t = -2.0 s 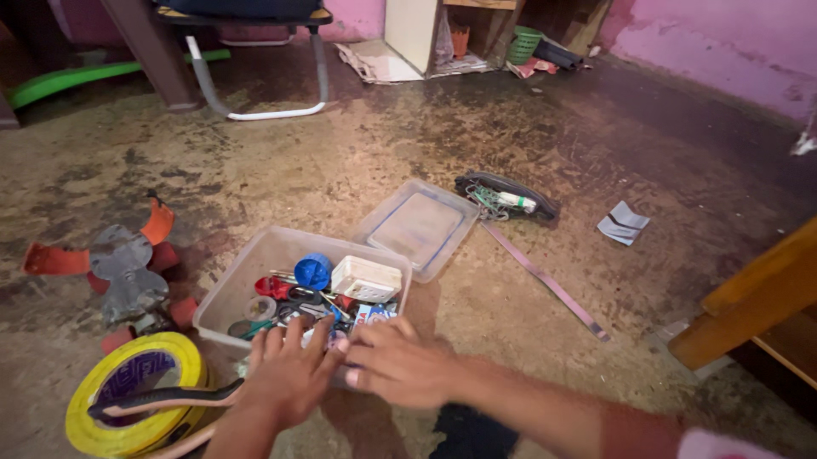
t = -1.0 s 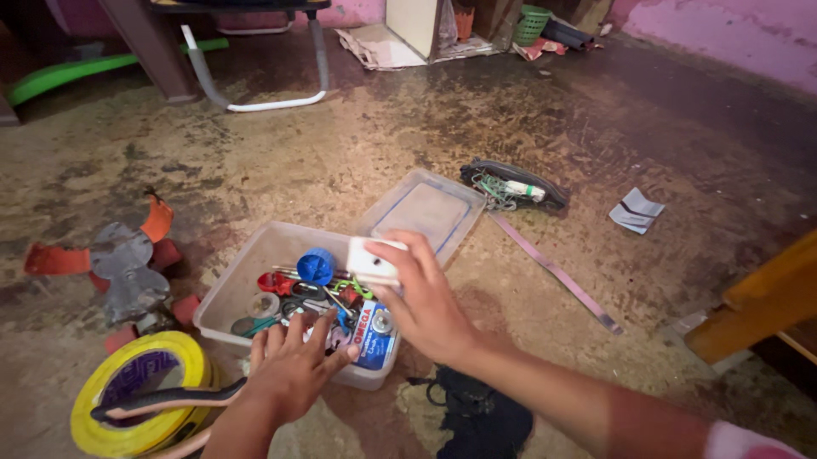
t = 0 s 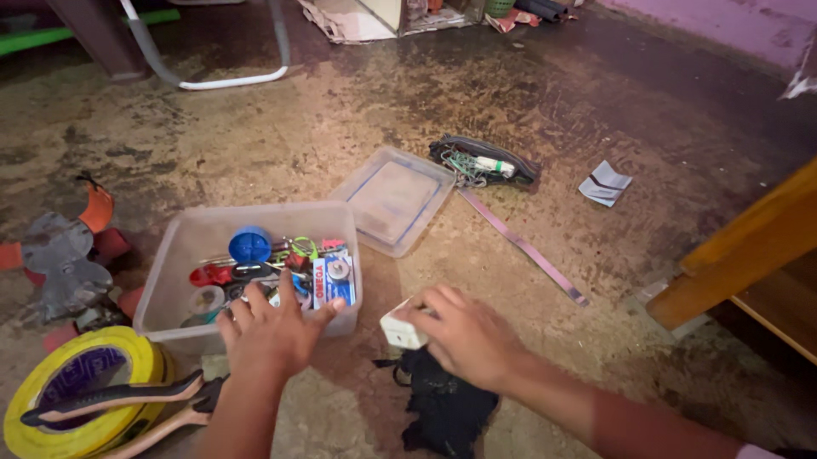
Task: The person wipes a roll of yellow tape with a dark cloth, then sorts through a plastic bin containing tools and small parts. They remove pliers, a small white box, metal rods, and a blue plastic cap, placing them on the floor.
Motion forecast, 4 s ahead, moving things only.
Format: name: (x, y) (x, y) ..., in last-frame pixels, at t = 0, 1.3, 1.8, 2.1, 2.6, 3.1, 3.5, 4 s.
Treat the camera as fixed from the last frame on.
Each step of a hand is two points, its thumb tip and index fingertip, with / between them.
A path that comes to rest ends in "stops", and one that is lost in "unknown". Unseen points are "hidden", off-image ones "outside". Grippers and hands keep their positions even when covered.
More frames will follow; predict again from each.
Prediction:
small white box: (405, 328) (360, 406) (364, 405) (362, 407) (372, 409) (373, 405) (373, 400) (367, 405)
left hand: (337, 304)/(280, 269) (383, 436)/(345, 361) (378, 440)/(352, 379) (377, 440)/(349, 375) (374, 450)/(344, 356) (374, 447)/(341, 352) (376, 448)/(351, 361) (358, 446)/(338, 339)
right hand: (434, 341)/(401, 317) (384, 442)/(350, 373) (384, 440)/(359, 386) (387, 449)/(363, 400) (366, 419)/(356, 386) (364, 407)/(357, 385) (364, 400)/(367, 381) (382, 442)/(361, 373)

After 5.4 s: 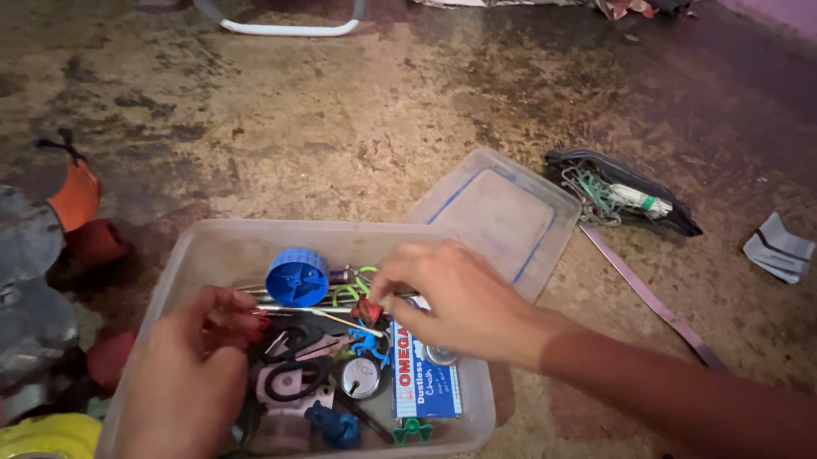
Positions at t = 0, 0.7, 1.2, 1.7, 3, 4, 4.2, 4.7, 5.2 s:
clear plastic bin: (304, 344) (304, 344) (304, 344) (304, 344) (306, 371) (301, 342) (301, 342) (301, 342) (287, 346)
blue plastic cap: (297, 278) (297, 278) (297, 278) (297, 278) (297, 278) (276, 282) (280, 279) (306, 260) (506, 351)
single metal rod: (304, 310) (304, 310) (304, 310) (306, 318) outside hidden hidden hidden outside
left hand: (232, 346)/(250, 308) (258, 370)/(278, 341) (257, 350)/(248, 294) (265, 341)/(265, 305) outside/(332, 390) (256, 355)/(251, 302) (270, 361)/(237, 309) (265, 362)/(246, 314) (247, 379)/(261, 346)
right hand: (393, 307)/(380, 302) (356, 345)/(341, 355) (346, 333)/(328, 328) (338, 336)/(347, 323) outside (307, 280)/(299, 261) (288, 278)/(289, 251) (319, 229)/(300, 219) (532, 346)/(526, 339)

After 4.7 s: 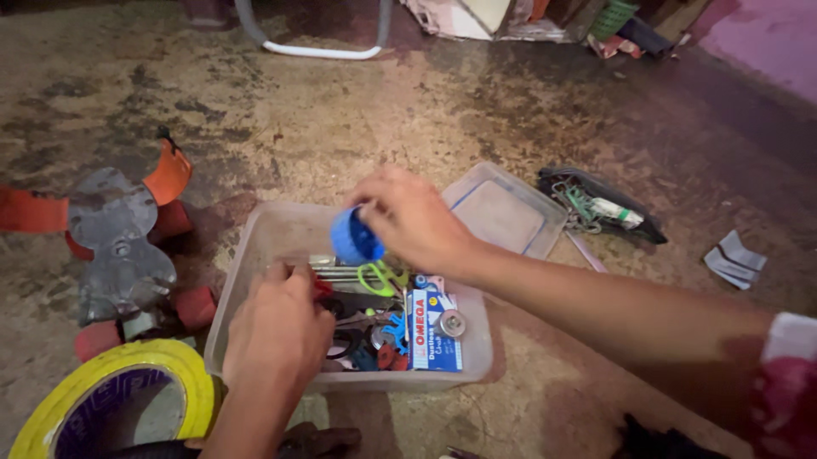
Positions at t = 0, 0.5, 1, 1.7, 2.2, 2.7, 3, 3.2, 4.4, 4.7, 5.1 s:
clear plastic bin: (349, 298) (335, 303) (332, 316) (356, 304) stops
blue plastic cap: (356, 236) (508, 337) (517, 357) stops
bunch of metal rods: (337, 273) (337, 273) (337, 273) hidden hidden hidden (303, 277) (293, 227) (570, 445) (529, 426) outside
left hand: (320, 314)/(304, 277) (304, 327)/(314, 304) (307, 337)/(299, 303) (311, 336)/(252, 263) (306, 339)/(258, 277) (305, 337)/(269, 290) (294, 319)/(229, 258) (289, 304)/(185, 247) outside outside outside
right hand: (368, 212)/(354, 204) (531, 333)/(526, 328) (521, 274)/(516, 250) (301, 285)/(294, 274) (310, 304)/(291, 280) (302, 301)/(289, 280) (304, 276)/(303, 260) (301, 251)/(298, 222) (621, 445)/outside (607, 449)/(591, 445) (607, 440)/(593, 458)

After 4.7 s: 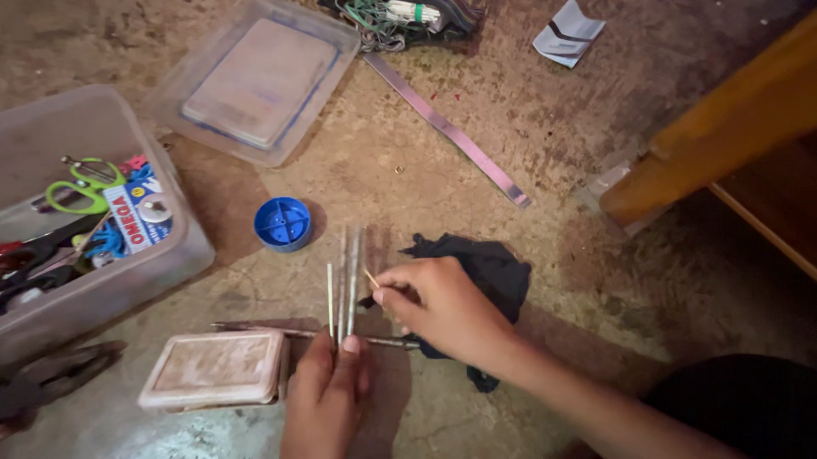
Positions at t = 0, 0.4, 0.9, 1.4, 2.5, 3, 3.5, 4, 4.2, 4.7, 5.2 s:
bunch of metal rods: (346, 291) (360, 316) (374, 320) (382, 320) (376, 322) (381, 278) (340, 303) (312, 294) (300, 290) (307, 311) (307, 311)
left hand: (353, 335)/(362, 357) (368, 331)/(388, 327) (384, 329)/(389, 330) (303, 391)/(294, 297) (355, 322)/(365, 324) (303, 293)/(316, 300) (310, 313)/(293, 303) (270, 338)/(242, 317) (259, 343)/(232, 319) (79, 340)/(25, 288) outside
right hand: (383, 295)/(380, 294) (365, 291)/(366, 309) (355, 310)/(358, 324) (361, 302)/(358, 313) (356, 301)/(345, 307) (369, 285)/(373, 279) (350, 319)/(339, 298) (304, 307)/(302, 299) (308, 300)/(299, 290) (180, 299)/(146, 288) outside

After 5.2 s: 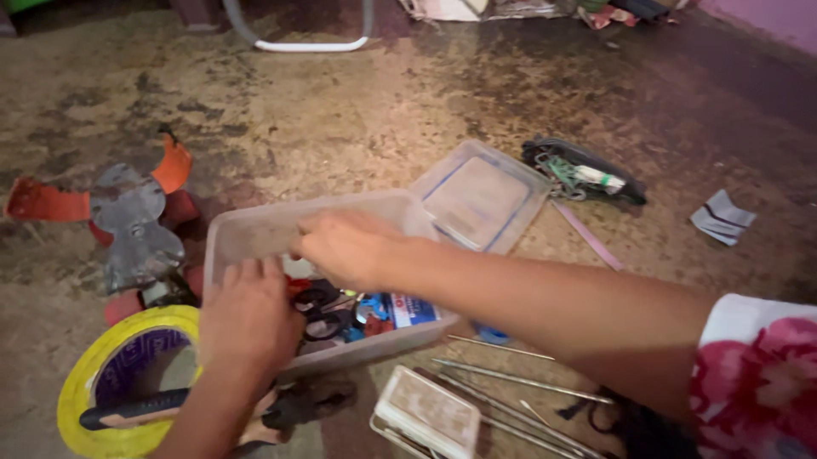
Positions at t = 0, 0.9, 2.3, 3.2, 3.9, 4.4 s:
small blue battery: hidden hidden (414, 320) (486, 378) stops
left hand: (285, 314)/(266, 272) (296, 307)/(279, 280) (376, 360)/(364, 305) (414, 329)/(407, 301) (297, 299)/(278, 253) (301, 297)/(302, 287)
right hand: (319, 260)/(297, 256) (314, 270)/(296, 259) (434, 293)/(416, 289) (478, 334)/(468, 324) (354, 311)/(349, 310) (363, 303)/(349, 302)

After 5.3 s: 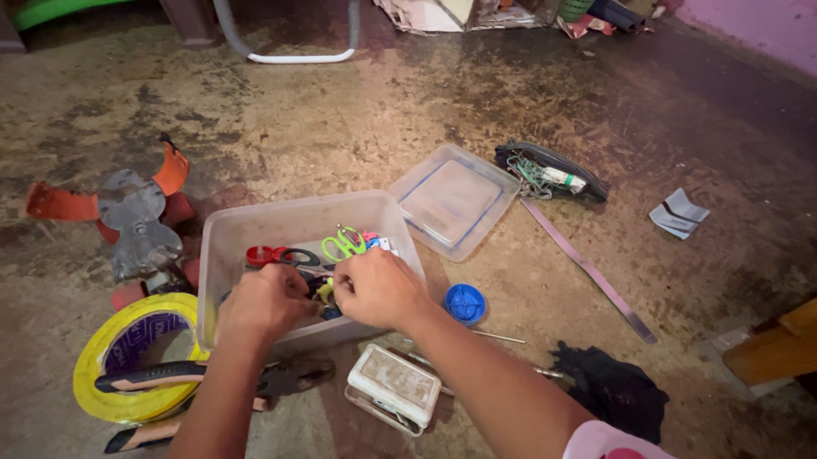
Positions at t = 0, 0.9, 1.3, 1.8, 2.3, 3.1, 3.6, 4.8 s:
small clear tape roll: hidden (299, 291) (313, 292) (320, 300) (320, 303) (320, 303) (320, 303) hidden
left hand: (317, 313)/(300, 293) (285, 272)/(289, 261) (301, 281)/(303, 269) (278, 293)/(278, 274) (272, 296)/(267, 272) (295, 275)/(279, 257) (298, 280)/(278, 263) (313, 292)/(297, 276)
right hand: (345, 287)/(341, 287) (334, 293)/(323, 273) (317, 315)/(323, 283) (334, 295)/(330, 269) (334, 289)/(337, 285) (335, 291)/(329, 263) (335, 291)/(330, 264) (331, 290)/(334, 284)

